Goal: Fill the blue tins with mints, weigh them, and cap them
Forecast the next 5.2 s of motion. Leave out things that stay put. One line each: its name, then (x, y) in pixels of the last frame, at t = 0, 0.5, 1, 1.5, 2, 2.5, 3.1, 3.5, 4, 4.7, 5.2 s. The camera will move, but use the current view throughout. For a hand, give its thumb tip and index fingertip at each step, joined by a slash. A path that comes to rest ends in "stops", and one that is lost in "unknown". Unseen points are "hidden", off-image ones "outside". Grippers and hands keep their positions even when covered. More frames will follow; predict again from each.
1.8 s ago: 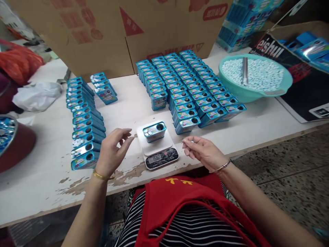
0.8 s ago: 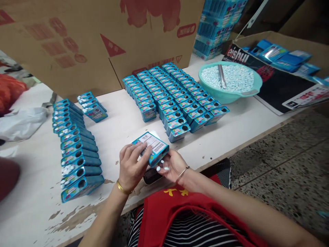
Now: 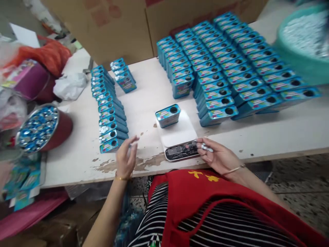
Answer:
blue mint tin: (168, 115) (168, 115) (168, 115) (166, 113) (175, 119) stops
handful of white mints: (206, 148) (198, 160) (197, 167) (200, 155) (190, 131) (207, 136) (219, 152) (216, 151) (216, 146) (215, 138) (212, 139)
left hand: (139, 145)/(136, 136) (114, 169)/(111, 166) (123, 164)/(123, 161) (169, 122)/(154, 105) (169, 124)/(178, 118) (175, 124)/(169, 113) (150, 118)/(149, 113) (154, 120)/(153, 115) (154, 122)/(153, 118) (162, 126)/(156, 112) (156, 124)/(149, 110)
right hand: (200, 139)/(198, 140) (189, 151)/(187, 151) (192, 156)/(188, 160) (194, 143)/(190, 149) (189, 123)/(187, 124) (205, 126)/(200, 129) (217, 141)/(209, 141) (213, 139)/(205, 141) (184, 106)/(180, 109) (212, 129)/(208, 131) (208, 130)/(204, 131)

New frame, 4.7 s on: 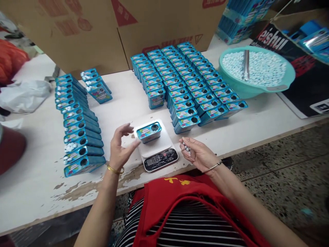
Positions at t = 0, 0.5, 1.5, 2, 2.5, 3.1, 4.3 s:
blue mint tin: (149, 132) (149, 132) (149, 132) (149, 131) (154, 100) stops
blue mint tin: (101, 94) (101, 94) (101, 94) (101, 94) (101, 94) (101, 92) (152, 133)
handful of white mints: (187, 148) (184, 149) (182, 148) (180, 150) (178, 151) (183, 154) (186, 152)
left hand: (140, 140)/(133, 126) (133, 139)/(126, 125) (148, 144)/(138, 121) (152, 141)/(148, 124) (155, 105)/(152, 94) (105, 94)/(104, 96) (124, 148)/(120, 141)
right hand: (183, 140)/(181, 142) (180, 141)/(177, 142) (178, 140)/(175, 141) (159, 119)/(154, 122) (171, 139)/(166, 143) (178, 143)/(174, 146) (183, 149)/(181, 147)

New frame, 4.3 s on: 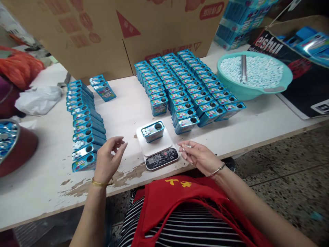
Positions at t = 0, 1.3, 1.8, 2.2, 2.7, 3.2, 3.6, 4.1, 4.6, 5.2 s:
blue mint tin: (153, 132) (153, 129) (160, 106) (160, 112) stops
blue mint tin: (105, 91) (105, 91) (105, 91) (105, 91) (101, 91) (137, 133) (134, 136) stops
handful of white mints: (184, 149) (182, 142) (176, 142) (171, 142) (165, 142) (176, 153) (179, 164) (176, 167) (164, 160) (139, 154)
left hand: (127, 145)/(124, 139) (155, 136)/(152, 121) (159, 111)/(158, 100) (142, 101)/(137, 92) (106, 92)/(106, 92) (138, 134)/(134, 134) (177, 169)/(177, 165) (171, 168)/(173, 167) (151, 155)/(152, 148) (126, 142)/(126, 139)
right hand: (182, 146)/(180, 145) (176, 139)/(174, 141) (162, 140)/(157, 141) (156, 140)/(153, 142) (159, 139)/(157, 142) (172, 148)/(171, 147) (177, 153)/(171, 156) (173, 159)/(170, 158) (164, 153)/(160, 153) (139, 145)/(133, 148)

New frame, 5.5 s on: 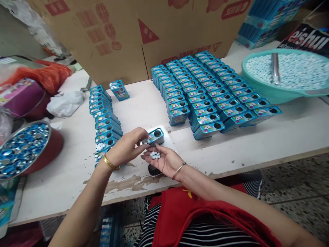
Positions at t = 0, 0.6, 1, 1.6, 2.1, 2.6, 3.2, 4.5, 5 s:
blue mint tin: (154, 137) (154, 137) (154, 137) (154, 137) (154, 135) (180, 115) (181, 122) stops
blue mint tin: (120, 92) (120, 92) (120, 92) (120, 92) (120, 92) (120, 92) (118, 89) (154, 138) (154, 138)
handful of white mints: (155, 155) (158, 156) (204, 155) (197, 158) (195, 160) (201, 159) hidden (203, 174) (200, 178)
left hand: (148, 144)/(147, 142) (145, 144)/(148, 140) (144, 138)/(144, 136) (148, 139)/(146, 141) (160, 138)/(157, 127) (186, 124)/(187, 115) (118, 88)/(117, 84) (199, 176)/(198, 170) (192, 177)/(195, 176)
right hand: (155, 145)/(149, 148) (156, 149)/(152, 149) (201, 149)/(197, 146) (194, 152)/(190, 149) (192, 153)/(188, 151) (198, 152)/(196, 151) unknown

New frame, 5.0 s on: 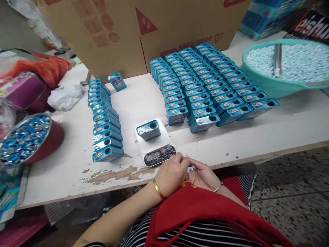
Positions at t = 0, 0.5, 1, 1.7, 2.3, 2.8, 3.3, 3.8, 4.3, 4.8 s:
handful of white mints: (191, 168) (179, 160) (150, 145) (148, 145) (191, 152) (175, 166) (177, 169) (182, 165) (182, 162) (194, 173)
left hand: (184, 167)/(186, 167) (164, 150)/(167, 143) (143, 135)/(144, 133) (144, 144)/(150, 140) (126, 138)/(127, 137) (98, 176)/(98, 177) (83, 174)/(96, 174) (146, 107)/(154, 113) (158, 137)/(155, 123) (190, 174)/(189, 174)
right hand: (184, 158)/(181, 156) (177, 152)/(173, 150) (149, 138)/(144, 138) (145, 139)/(142, 137) (189, 147)/(184, 144) (172, 159)/(168, 158) (172, 161)/(168, 161) (178, 158)/(174, 158) (177, 155)/(174, 155) (187, 161)/(184, 163)

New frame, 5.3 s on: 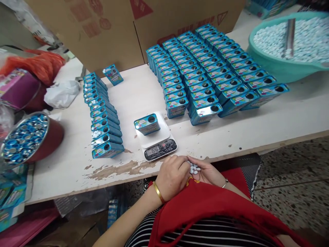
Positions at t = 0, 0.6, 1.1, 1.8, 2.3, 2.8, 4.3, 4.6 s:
blue mint tin: (147, 125) (157, 120) (177, 113) stops
blue mint tin: (113, 75) (113, 75) (113, 75) (120, 82) (148, 119) (144, 123) stops
handful of white mints: (194, 169) (190, 161) (195, 158) (196, 148) (198, 158) (196, 171) (143, 141) (171, 150)
left hand: (191, 170)/(189, 170) (158, 123)/(157, 111) (148, 86)/(144, 76) (122, 78)/(117, 81) (157, 123)/(153, 118) (190, 170)/(190, 170) (142, 135)/(142, 134) (123, 129)/(125, 125)
right hand: (187, 158)/(187, 158) (185, 150)/(178, 152) (191, 150)/(185, 150) (193, 140)/(186, 143) (193, 149)/(185, 149) (187, 157)/(185, 160) (140, 133)/(135, 131) (166, 142)/(161, 141)

